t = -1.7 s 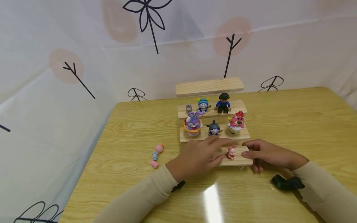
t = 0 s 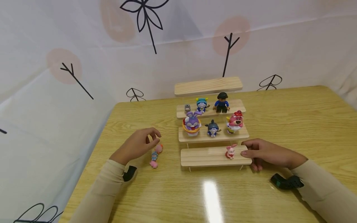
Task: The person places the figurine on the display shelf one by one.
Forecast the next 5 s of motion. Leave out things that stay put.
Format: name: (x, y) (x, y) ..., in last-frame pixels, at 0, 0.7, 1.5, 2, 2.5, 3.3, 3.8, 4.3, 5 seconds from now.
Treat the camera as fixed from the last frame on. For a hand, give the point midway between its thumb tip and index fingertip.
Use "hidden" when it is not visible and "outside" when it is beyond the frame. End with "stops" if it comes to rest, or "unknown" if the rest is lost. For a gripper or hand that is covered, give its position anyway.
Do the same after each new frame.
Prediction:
round pink duck figurine: (159, 149) (159, 149) (159, 148) (159, 148) (159, 147) (158, 146) (157, 145) (159, 139) (161, 135)
left hand: (165, 140) (166, 147) (168, 148) (167, 147) (167, 146) (166, 146) (166, 145) (168, 138) (170, 136)

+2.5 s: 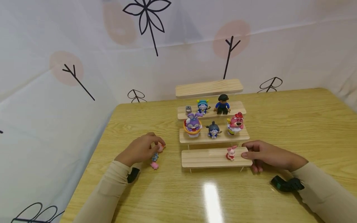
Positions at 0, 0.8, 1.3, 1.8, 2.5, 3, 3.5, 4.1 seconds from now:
round pink duck figurine: (160, 147) (159, 147) (158, 146) (160, 140) (163, 136) (172, 146) (186, 155) (202, 153)
left hand: (167, 147) (167, 147) (167, 146) (169, 139) (171, 137) (181, 148) (196, 160) (214, 156)

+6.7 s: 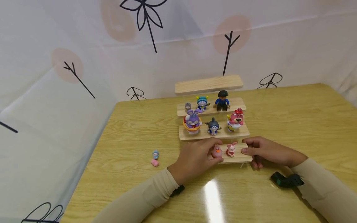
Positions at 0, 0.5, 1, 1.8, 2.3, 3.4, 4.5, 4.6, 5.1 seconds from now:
small blue figurine: (156, 155) (156, 155) (156, 155) (156, 155) (156, 155) (156, 154) (155, 152) (155, 152) (163, 152)
left hand: (228, 152) (228, 151) (214, 151) (175, 141) (162, 144) (162, 154) (162, 156) (163, 155) (171, 154)

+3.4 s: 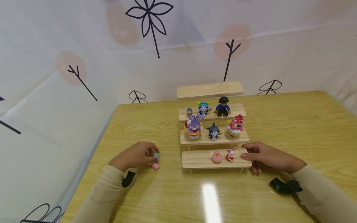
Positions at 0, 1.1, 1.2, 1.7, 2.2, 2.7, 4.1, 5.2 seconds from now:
small blue figurine: (157, 157) (157, 155) (156, 155) (164, 154) (177, 154) (191, 154) (205, 156) (205, 156)
left hand: (163, 157) (163, 159) (163, 158) (171, 157) (185, 157) (199, 157) (213, 158) (215, 156)

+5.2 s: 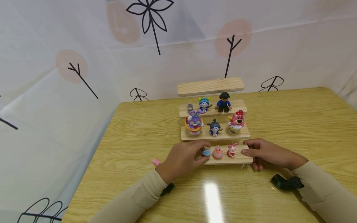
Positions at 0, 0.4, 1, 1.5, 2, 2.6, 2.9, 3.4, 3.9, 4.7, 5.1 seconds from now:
tiny bright pink figurine: (156, 162) (156, 162) (156, 162) (156, 162) (156, 162) (156, 162) (156, 162) (157, 162) (160, 161) (164, 155) (165, 150)
left hand: (215, 152) (215, 153) (211, 154) (202, 152) (181, 145) (161, 151) (164, 160) (164, 163) (167, 162) (170, 157) (173, 152)

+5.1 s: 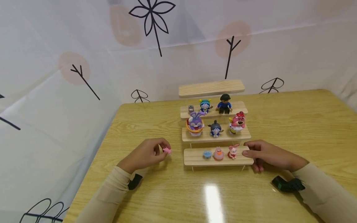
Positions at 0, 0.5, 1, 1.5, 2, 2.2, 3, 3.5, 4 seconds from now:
tiny bright pink figurine: (167, 151) (171, 152) (183, 153) (192, 154) (195, 154) stops
left hand: (174, 153) (180, 155) (191, 155) (200, 157) (202, 157) (202, 158) (202, 157) (203, 157) (201, 152)

